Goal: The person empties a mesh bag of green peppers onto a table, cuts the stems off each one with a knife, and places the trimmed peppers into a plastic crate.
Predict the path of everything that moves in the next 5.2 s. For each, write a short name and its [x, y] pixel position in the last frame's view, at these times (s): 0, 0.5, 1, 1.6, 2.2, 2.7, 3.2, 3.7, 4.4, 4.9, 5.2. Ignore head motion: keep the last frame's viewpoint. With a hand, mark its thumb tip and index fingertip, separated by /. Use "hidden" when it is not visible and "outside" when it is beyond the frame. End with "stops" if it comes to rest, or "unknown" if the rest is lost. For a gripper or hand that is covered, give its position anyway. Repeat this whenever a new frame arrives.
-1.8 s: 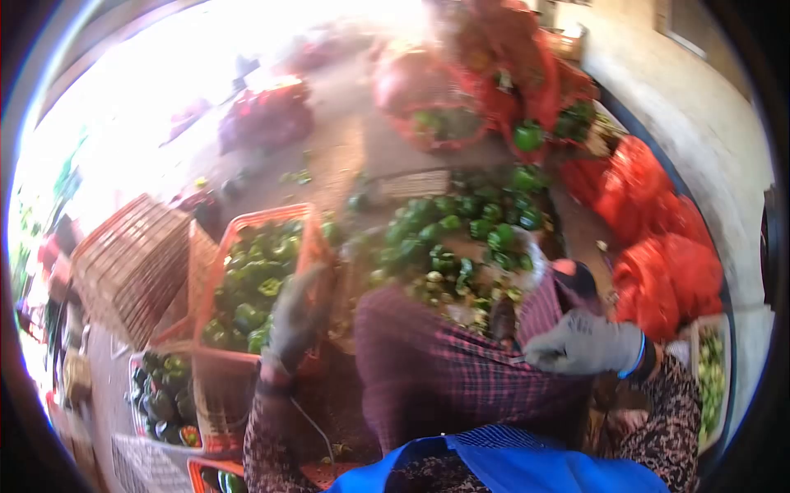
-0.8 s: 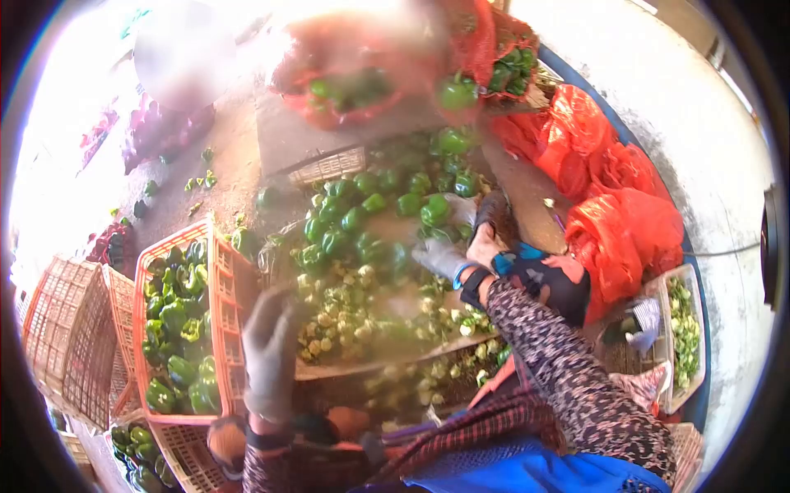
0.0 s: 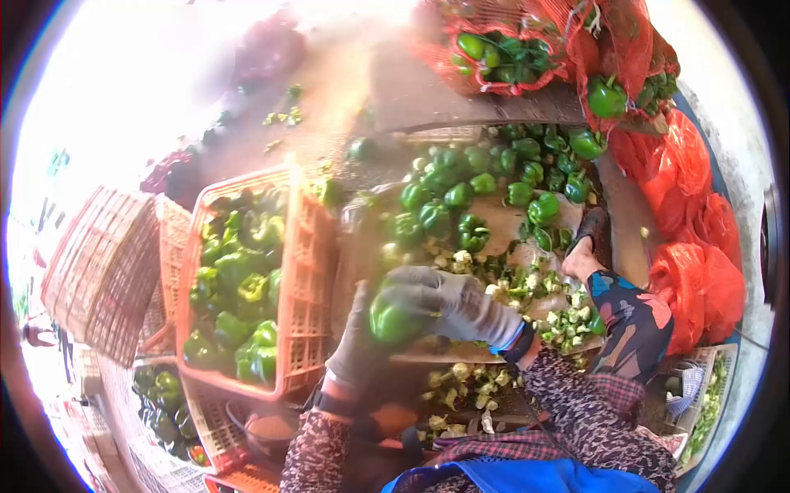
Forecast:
small knife: hidden [399, 341] [345, 364] [395, 370] [443, 411] hidden hidden hidden hidden [443, 431] [452, 401]
green bell pepper: [395, 316] [359, 340] [316, 352] [357, 371] [390, 383] [291, 317] [329, 342] [293, 237] hidden hidden hidden
green bell pepper: [406, 229] [406, 229] [406, 229] [406, 229] [406, 229] [406, 229] [406, 229] [406, 229] [383, 272] [326, 353] [346, 359]
left hand: [364, 283]/[413, 288] [382, 368]/[348, 296] [338, 389]/[293, 314] [344, 397]/[328, 312] [374, 376]/[391, 347] [207, 319]/[190, 310] [309, 333]/[326, 342] [342, 319]/[345, 305] [364, 306]/[346, 281] [287, 349]/[317, 321] [309, 372]/[331, 326]
right hand: [417, 320]/[388, 285] [405, 370]/[405, 358] [334, 393]/[349, 380] [363, 395]/[374, 331] [399, 382]/[391, 357] [293, 332]/[289, 291] [351, 339]/[319, 312] [292, 263]/[310, 213] [403, 264]/[392, 261] [428, 380]/[412, 369] [454, 432]/[440, 421]

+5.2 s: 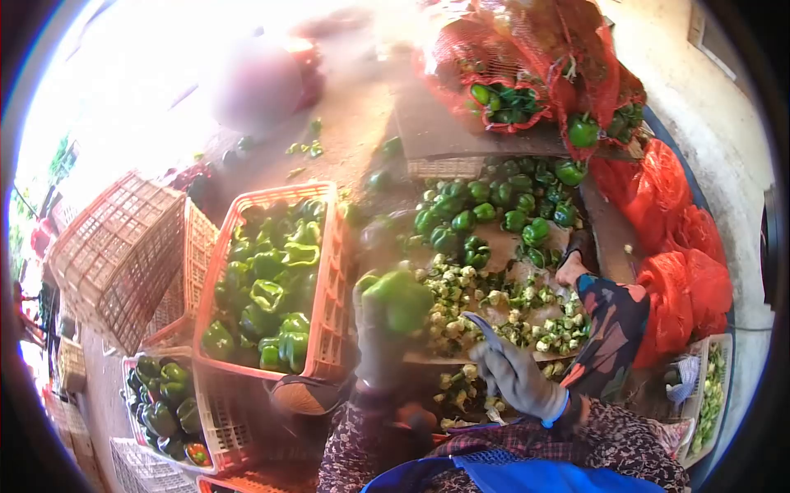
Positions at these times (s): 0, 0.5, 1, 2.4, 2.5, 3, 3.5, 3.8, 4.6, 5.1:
small knife: [484, 330] [414, 325] [418, 295] [398, 287] [401, 292] [420, 267] [434, 250] [440, 242] [421, 330] [434, 300]
green bell pepper: [397, 302] [388, 302] [392, 308] [397, 309] [403, 310] [310, 208] hidden hidden hidden hidden
green bell pepper: [446, 240] [446, 240] [446, 240] [446, 240] [446, 240] [446, 240] [442, 234] [423, 251] [392, 304] [426, 326]
left hand: [375, 299]/[388, 274] [381, 316]/[364, 287] [397, 314]/[363, 278] [395, 298]/[390, 297] [392, 301]/[398, 302] [363, 285]/[373, 278] [403, 301]/[409, 297] [413, 287]/[397, 271] [390, 309]/[369, 275] [434, 336]/[415, 293]
right hand: [489, 355]/[474, 355] [415, 349]/[416, 340] [413, 343]/[412, 294] [404, 323]/[402, 273] [404, 333]/[402, 284] [302, 224]/[320, 178] [434, 236]/[458, 230] [428, 252]/[431, 234] [425, 344]/[426, 337] [427, 340]/[431, 301]

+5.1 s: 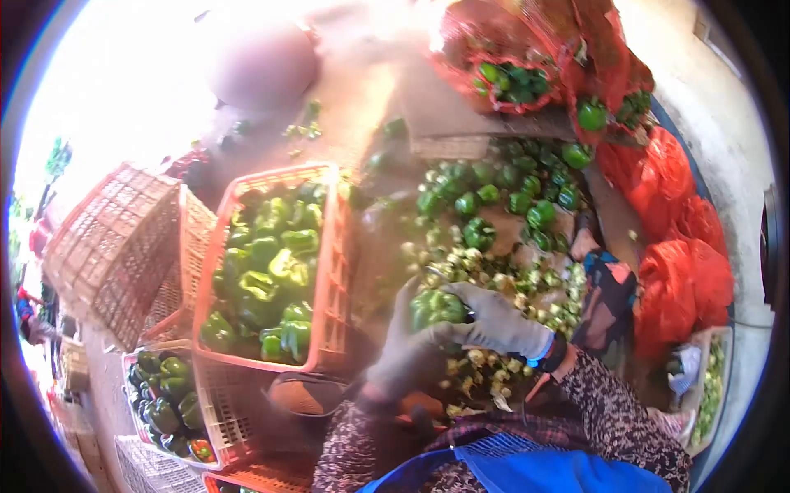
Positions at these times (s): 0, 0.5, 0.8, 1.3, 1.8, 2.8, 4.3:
small knife: [449, 286] [462, 254] [465, 255] [469, 256] [473, 257] hidden [483, 320]
green bell pepper: [438, 313] [438, 303] [361, 310] [412, 298] [403, 289] [265, 315] hidden
lobed green bell pepper: [478, 233] [478, 233] [478, 233] [478, 233] [478, 233] [470, 247] [459, 307]
left hand: [450, 325]/[427, 279] [408, 299]/[419, 278] [369, 305]/[364, 292] [445, 326]/[389, 270] [409, 287]/[389, 268] [257, 295]/[235, 298] [488, 330]/[423, 282]
right hand: [442, 329]/[443, 287] [479, 296]/[451, 263] [312, 250]/[326, 192] [415, 310]/[410, 287] [466, 280]/[459, 268] [489, 241]/[486, 237] [495, 339]/[490, 332]

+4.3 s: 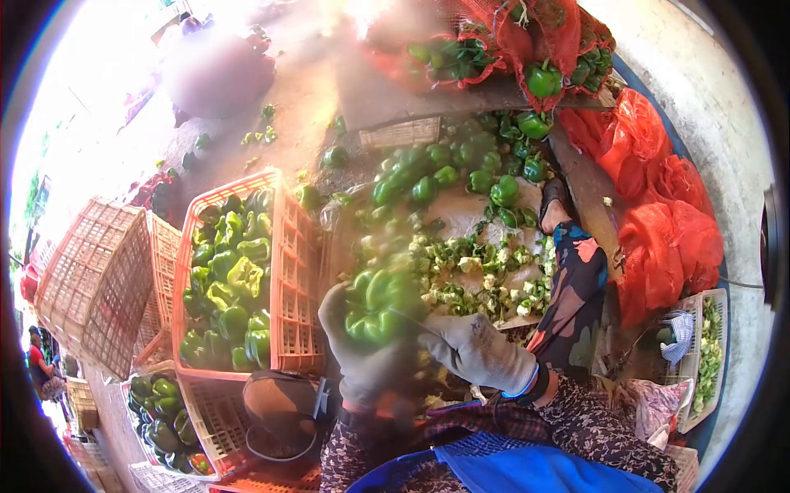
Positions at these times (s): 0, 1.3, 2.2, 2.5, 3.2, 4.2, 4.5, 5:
small knife: [410, 320] [444, 322] hidden hidden hidden [409, 208] [403, 216] [385, 242]
lobed green bell pepper: [383, 308] [436, 353] [250, 319] [264, 292] [327, 328] [208, 322] hidden hidden
large green bell pepper: [388, 191] [388, 191] [388, 191] [388, 191] [388, 191] [388, 191] [380, 194] [370, 266]
left hand: [412, 332]/[345, 286] [437, 378]/[428, 325] [207, 328]/[208, 301] [293, 306]/[231, 272] [321, 326]/[326, 292] [209, 318]/[187, 303] [209, 315]/[186, 306] [209, 299]/[192, 286]
right hand: [424, 341]/[420, 332] [452, 380]/[431, 334] [255, 248]/[248, 220] [260, 290]/[254, 263] [326, 328]/[306, 301] [402, 219]/[408, 207] [376, 202]/[370, 179] [367, 295]/[373, 228]

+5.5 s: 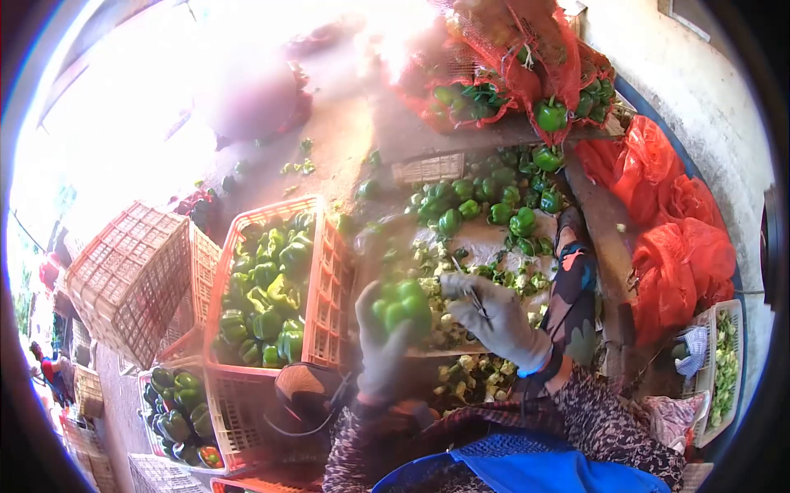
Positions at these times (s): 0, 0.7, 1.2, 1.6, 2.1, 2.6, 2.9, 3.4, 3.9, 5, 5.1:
small knife: [472, 290] [431, 332] [457, 322] [449, 306] [396, 319] hidden hidden hidden hidden [444, 258] [441, 257]
large green bell pepper: [402, 312] [406, 313] [394, 310] [431, 338] [386, 287] [338, 309] [351, 309] [349, 308] [387, 278] hidden hidden
green bell pepper: [449, 222] [449, 222] [449, 222] [449, 222] [449, 222] [449, 222] [449, 222] [449, 222] [449, 222] [424, 253] [418, 259]
left hand: [415, 322]/[380, 283] [399, 312]/[374, 292] [356, 303]/[370, 285] [421, 330]/[415, 310] [248, 320]/[272, 287] [309, 304]/[330, 290] [329, 301]/[343, 287] [347, 301]/[347, 287] [271, 287]/[282, 278] [307, 294]/[298, 278] [300, 272]/[291, 260]
right hand: [455, 308]/[448, 283] [434, 353]/[429, 327] [437, 339]/[437, 306] [434, 343]/[429, 310] [390, 274]/[390, 297] [333, 302]/[329, 272] [344, 317]/[330, 297] [357, 314]/[351, 302] [385, 285]/[381, 262] [431, 251]/[434, 238] [423, 268]/[430, 237]

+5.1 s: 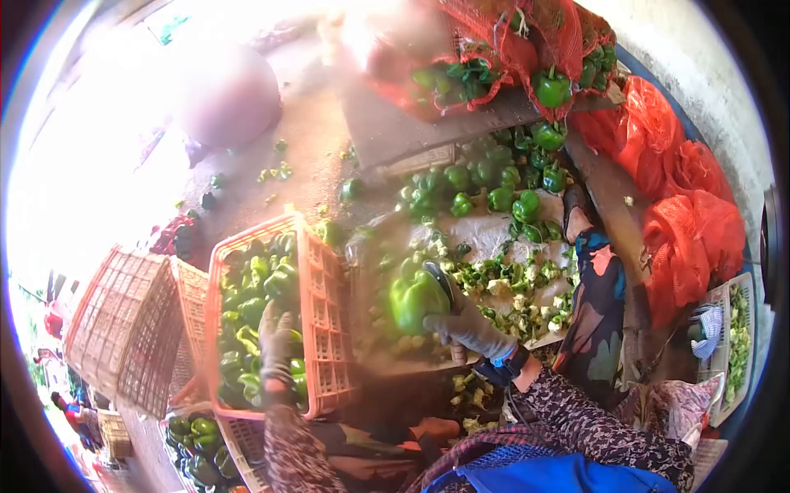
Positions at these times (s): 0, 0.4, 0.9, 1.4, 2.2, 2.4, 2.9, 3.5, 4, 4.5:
small knife: [447, 299] [431, 385] [422, 395] [469, 414] [461, 410] hidden hidden hidden hidden hidden
green bell pepper: [418, 299] [367, 381] [377, 396] [406, 388] [427, 377] [393, 360] [379, 382] [261, 323] hidden hidden
dark green bell pepper: hidden hidden hidden hidden hidden hidden hidden [392, 208] [416, 196] [424, 253]
left hand: [289, 314]/[277, 298] [355, 412]/[349, 350] [396, 413]/[357, 354] [380, 411]/[383, 345] [326, 387]/[329, 361] [278, 355]/[239, 358] [369, 378]/[379, 372] [350, 347]/[348, 331] [392, 332]/[391, 321] [401, 324]/[397, 310]
right hand: [427, 325]/[430, 269] [407, 405]/[399, 368] [421, 415]/[403, 396] [415, 408]/[405, 346] [430, 383]/[413, 353] [395, 383]/[380, 337] [389, 400]/[360, 360] [264, 322]/[252, 275] [417, 209]/[423, 183] [421, 261]/[431, 247]

